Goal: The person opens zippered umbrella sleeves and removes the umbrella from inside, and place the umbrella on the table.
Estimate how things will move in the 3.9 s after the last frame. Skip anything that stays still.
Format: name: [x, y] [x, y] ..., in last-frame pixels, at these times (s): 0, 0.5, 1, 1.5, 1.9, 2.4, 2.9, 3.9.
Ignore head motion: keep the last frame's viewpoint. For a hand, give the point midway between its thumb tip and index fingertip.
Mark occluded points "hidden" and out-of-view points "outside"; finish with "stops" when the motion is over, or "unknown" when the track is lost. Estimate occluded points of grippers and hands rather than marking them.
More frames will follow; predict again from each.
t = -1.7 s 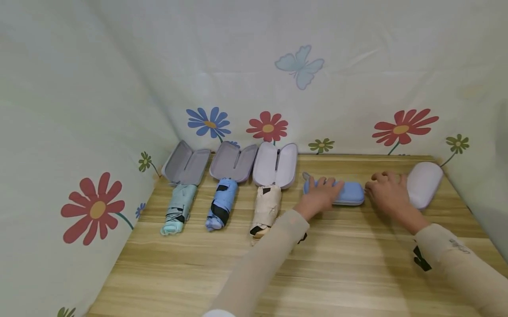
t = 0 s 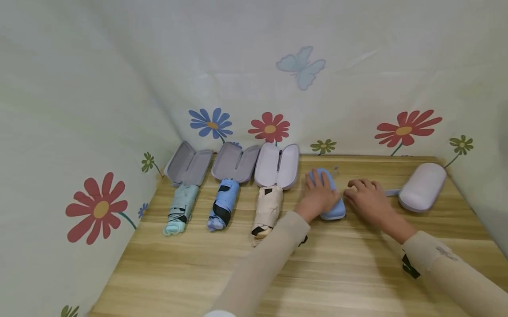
blue zippered umbrella case: [328, 194] [328, 195] [328, 195] [328, 196] [329, 189] [332, 190] [338, 184] [329, 187]
left hand: [323, 179] [325, 180] [324, 180] [321, 183] [322, 190] [336, 195] [334, 178] [324, 198]
right hand: [337, 196] [332, 184] [332, 183] [336, 181] [347, 174] [349, 174] [351, 175] [335, 172]

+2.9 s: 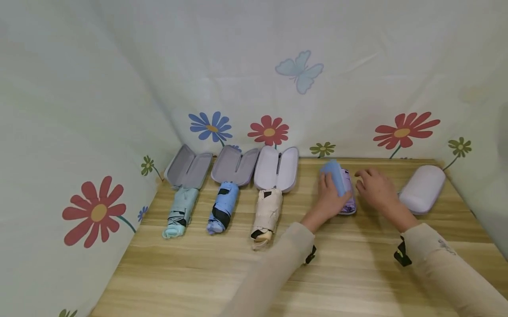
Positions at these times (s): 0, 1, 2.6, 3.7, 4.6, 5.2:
blue zippered umbrella case: [337, 187] [328, 189] [325, 187] [325, 186] stops
purple folded umbrella: [348, 190] [348, 190] [339, 185] [345, 185] [350, 189] [354, 237]
left hand: [333, 180] [323, 200] [325, 191] stops
right hand: [350, 177] [333, 174] [328, 182] [333, 179] [346, 192] [343, 239]

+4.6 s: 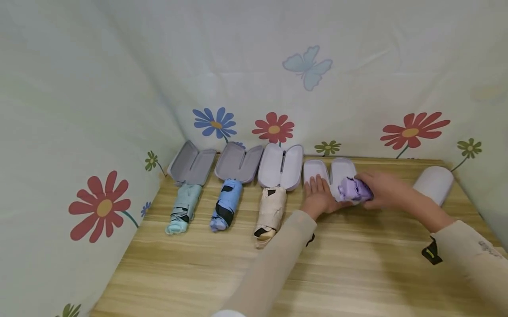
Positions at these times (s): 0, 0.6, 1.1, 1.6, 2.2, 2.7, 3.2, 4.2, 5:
blue zippered umbrella case: [330, 182] [331, 182] [331, 181] [329, 179] [329, 173] [327, 169] stops
purple folded umbrella: [356, 189] [360, 238] [360, 237] [348, 235] [338, 224] [335, 218] [332, 214] [328, 214] [325, 214]
right hand: [351, 192] [348, 240] [363, 217] [342, 217] [333, 209] [331, 203] [326, 200] [323, 202] [326, 198]

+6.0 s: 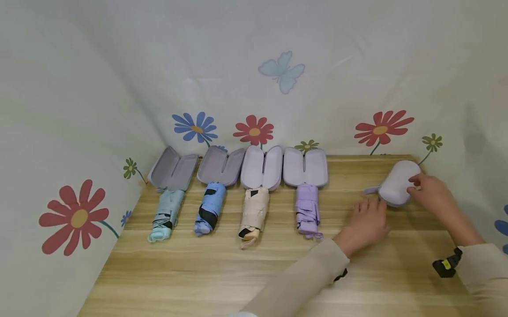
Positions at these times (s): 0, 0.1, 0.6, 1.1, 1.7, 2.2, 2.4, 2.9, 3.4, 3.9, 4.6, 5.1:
pale lavender zippered umbrella case: [400, 183] [400, 183] [399, 182] [399, 182] [396, 185] [388, 191] [381, 197] [372, 201] [370, 201] [369, 196] [358, 195] [361, 196]
left hand: [377, 212] [382, 213] [400, 204] [397, 205] [394, 197] [381, 193] [374, 193] [385, 206] [395, 205] [401, 216] [364, 189] [359, 189]
right hand: [401, 184] [406, 185] [412, 187] [407, 181] [409, 176] [404, 177] [405, 176] [406, 176] [415, 181] [410, 182] [401, 185] [400, 184]

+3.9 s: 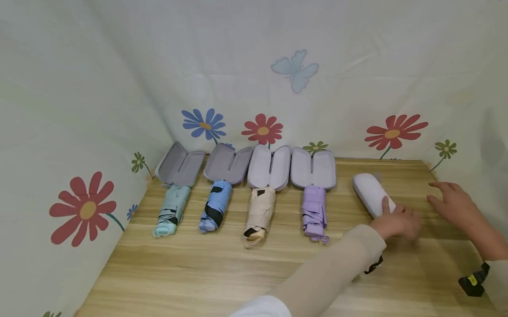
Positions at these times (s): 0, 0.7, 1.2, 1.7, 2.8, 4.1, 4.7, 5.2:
pale lavender zippered umbrella case: [377, 201] [367, 199] [369, 201] [378, 198] [377, 205] stops
left hand: [410, 223] [373, 194] [368, 193] [380, 198] [373, 204] stops
right hand: [422, 188] [411, 191] [411, 190] [408, 193] [402, 217] [397, 220] [401, 222] [404, 224]

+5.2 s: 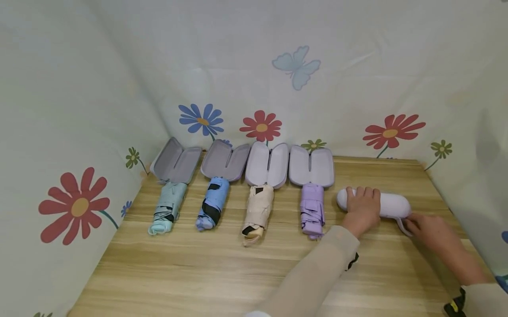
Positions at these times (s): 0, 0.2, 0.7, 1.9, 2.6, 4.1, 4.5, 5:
pale lavender zippered umbrella case: [373, 203] [374, 204] [375, 208] [375, 215] [370, 209] stops
left hand: [369, 204] [369, 205] [371, 208] [379, 209] [371, 198] [373, 205] [375, 206] unknown
right hand: [400, 223] [401, 221] [408, 218] [393, 216] [385, 226] [382, 220] [382, 215] [382, 209]

